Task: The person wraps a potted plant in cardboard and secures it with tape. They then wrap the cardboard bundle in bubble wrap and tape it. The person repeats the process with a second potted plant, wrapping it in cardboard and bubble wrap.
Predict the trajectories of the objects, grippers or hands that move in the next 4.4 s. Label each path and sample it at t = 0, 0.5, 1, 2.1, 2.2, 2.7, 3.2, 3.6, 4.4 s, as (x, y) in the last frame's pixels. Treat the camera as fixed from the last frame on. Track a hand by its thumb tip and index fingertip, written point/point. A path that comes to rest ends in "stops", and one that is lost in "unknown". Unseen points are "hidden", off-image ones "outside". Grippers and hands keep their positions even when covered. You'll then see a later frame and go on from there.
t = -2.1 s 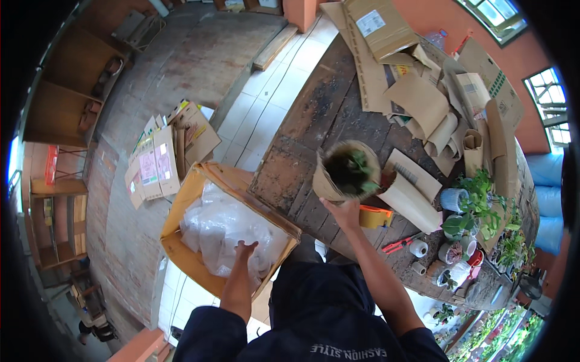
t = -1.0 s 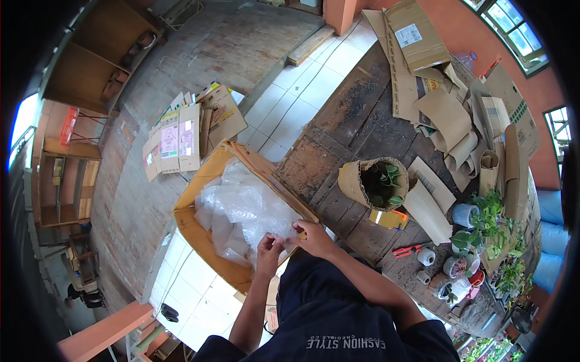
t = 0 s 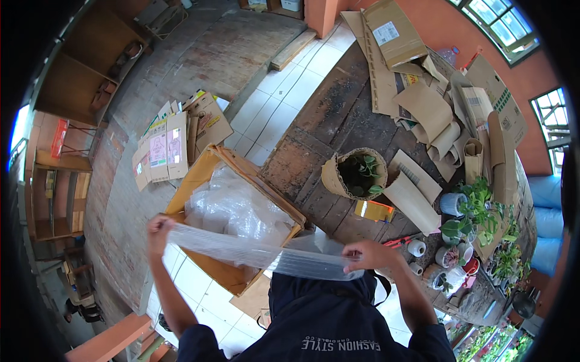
potted plant in cardboard sleeve: (353, 175) (353, 175) (353, 175) (349, 180) (349, 180) (323, 167) (318, 165) (320, 163) (311, 164)
bubble wrap strip: (258, 253) (246, 238) (258, 235) (268, 229) (268, 225) (267, 232) (278, 234) (284, 214) (261, 218)
left hand: (171, 221)/(169, 221) (138, 221)/(130, 219) (319, 232)/(318, 228) (328, 202)/(320, 165) (337, 202)/(335, 158) (323, 169)/(314, 169) (316, 212)/(304, 206) (288, 210)/(286, 198) (322, 200)/(296, 181)
right hand: (347, 270)/(349, 257) (356, 244)/(354, 230) (346, 234)/(356, 223) (363, 206)/(364, 200) (364, 196)/(367, 190) (345, 190)/(350, 184) (347, 193)/(352, 184) (352, 197)/(361, 182) (338, 191)/(339, 192)

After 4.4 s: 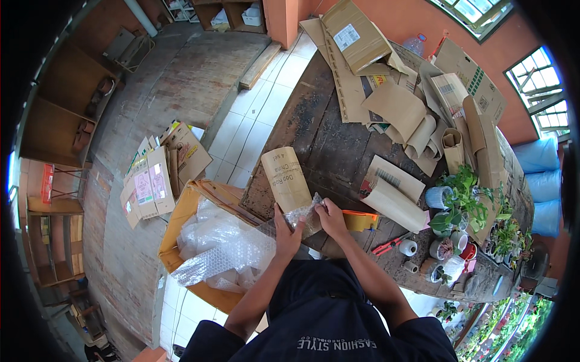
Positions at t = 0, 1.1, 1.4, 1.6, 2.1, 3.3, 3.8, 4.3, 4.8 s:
bubble wrap strip: (249, 246) (247, 246) (249, 246) (250, 245) (253, 236) (262, 237) (261, 232) (259, 236) (256, 243)
left hand: (305, 220)/(277, 205) (301, 214)/(283, 203) (300, 210)/(295, 209) (296, 207)/(289, 207) (308, 218)/(297, 203) (296, 220)/(295, 201) (291, 217)/(291, 196) (288, 218)/(288, 197) (294, 224)/(291, 204)
right hand: (320, 208)/(321, 208) (316, 210)/(317, 210) (316, 204)/(320, 201) (322, 201)/(323, 201) (315, 202)/(319, 202) (471, 270)/(467, 270) (458, 268)/(456, 269) (454, 276)/(452, 277) (469, 269)/(468, 269)

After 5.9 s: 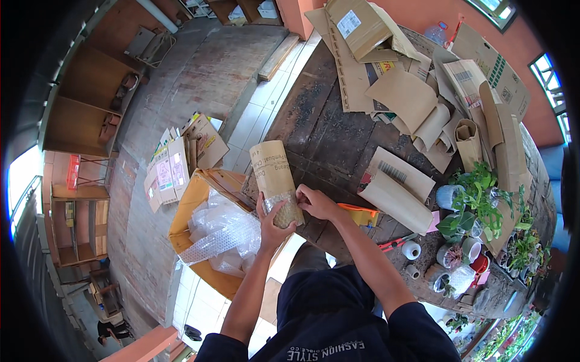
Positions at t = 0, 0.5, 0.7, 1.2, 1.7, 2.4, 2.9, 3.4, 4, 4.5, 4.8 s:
potted plant in cardboard sleeve: (275, 181) (275, 181) (273, 182) (283, 179) (295, 182) (298, 188) (266, 237) (249, 243) (204, 192) (236, 213) (254, 247)
bubble wrap strip: (243, 231) (239, 231) (236, 233) (240, 234) (264, 226) (288, 244) (258, 281) (268, 290) (252, 212) (285, 209) (288, 218)
left hand: (294, 224)/(286, 203) (293, 225)/(285, 204) (292, 226)/(284, 204) (278, 214)/(264, 194) (276, 213)/(265, 209) (266, 236)/(275, 209) (244, 272)/(274, 243) (233, 291)/(258, 255) (224, 222)/(220, 195) (261, 231)/(250, 197) (241, 219)/(256, 199)
right hand: (300, 205)/(301, 197) (298, 210)/(301, 200) (302, 206)/(306, 193) (287, 212)/(301, 190) (329, 224)/(302, 214) (324, 248)/(297, 216) (279, 298)/(291, 236) (300, 271)/(300, 256) (251, 286)/(241, 269) (294, 200)/(299, 179) (296, 222)/(302, 194)

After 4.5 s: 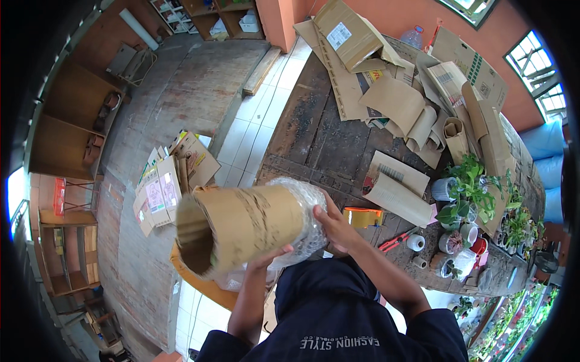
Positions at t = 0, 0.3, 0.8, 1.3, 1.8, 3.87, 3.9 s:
potted plant in cardboard sleeve: (252, 226) (275, 258) (287, 279) (283, 276) (283, 278) (276, 268) (275, 267)
bubble wrap strip: (301, 217) (305, 226) (310, 248) (305, 249) (303, 250) (289, 233) (287, 234)
left hand: (280, 241)/(261, 209) (260, 232)/(268, 211) (295, 268)/(289, 248) (284, 265)/(277, 252) (280, 282)/(279, 243) (261, 271)/(261, 230) (265, 270)/(261, 228)
right hand: (314, 206)/(311, 187) (315, 228)/(315, 201) (318, 266)/(323, 249) (339, 269)/(336, 265) (332, 265)/(330, 263) (301, 246)/(305, 211) (298, 247)/(305, 210)

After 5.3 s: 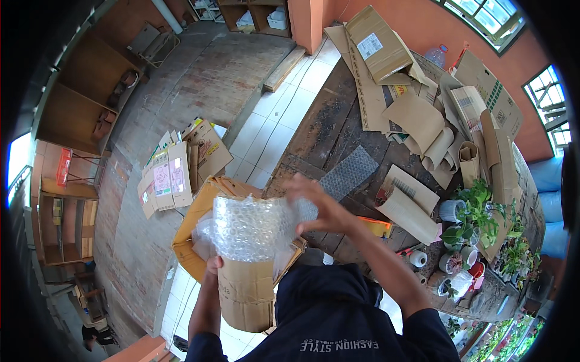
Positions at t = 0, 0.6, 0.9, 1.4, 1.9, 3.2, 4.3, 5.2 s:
potted plant in cardboard sleeve: (246, 262) (280, 293) (279, 296) (288, 303) (295, 299) (286, 263) (321, 209) (312, 207)
bubble wrap strip: (258, 226) (298, 266) (302, 263) (320, 265) (323, 262) (319, 239) (335, 188) (322, 181)
left hand: (209, 253)/(227, 222) (258, 307)/(287, 249) (280, 313)/(304, 253) (293, 313)/(305, 264) (300, 307)/(310, 267) (278, 237)/(301, 244) (342, 201)/(338, 174) (328, 194)/(329, 171)
right hand: (296, 228)/(296, 198) (287, 193)/(290, 186) (313, 213)/(317, 217) (307, 216)/(306, 210) (305, 215)/(301, 204) (349, 255)/(349, 250) (351, 192)/(353, 188) (459, 270)/(456, 267)

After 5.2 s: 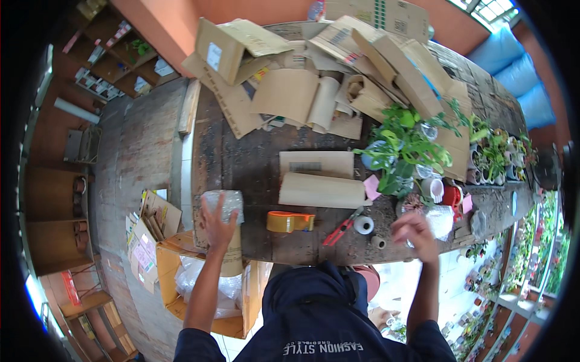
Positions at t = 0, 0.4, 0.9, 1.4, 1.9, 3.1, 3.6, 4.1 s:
potted plant in cardboard sleeve: (226, 232) (223, 232) (222, 231) (228, 226) (222, 231) (223, 232) (224, 217) (204, 172)
bubble wrap strip: (223, 205) (220, 205) (219, 206) (227, 201) (220, 204) (219, 207) (230, 190) (222, 171)
left hand: (235, 213)/(223, 195) (232, 212)/(219, 190) (228, 214)/(213, 189) (231, 213)/(215, 188) (236, 214)/(215, 188) (228, 225)/(197, 207) (193, 215)/(211, 204) (210, 188)/(198, 173)
right hand: (402, 226)/(398, 224) (459, 218)/(460, 216) (457, 221)/(456, 221) (461, 234)/(461, 234) (269, 220)/(271, 218) (230, 214)/(234, 193) (243, 184)/(246, 189) (229, 165)/(227, 178)

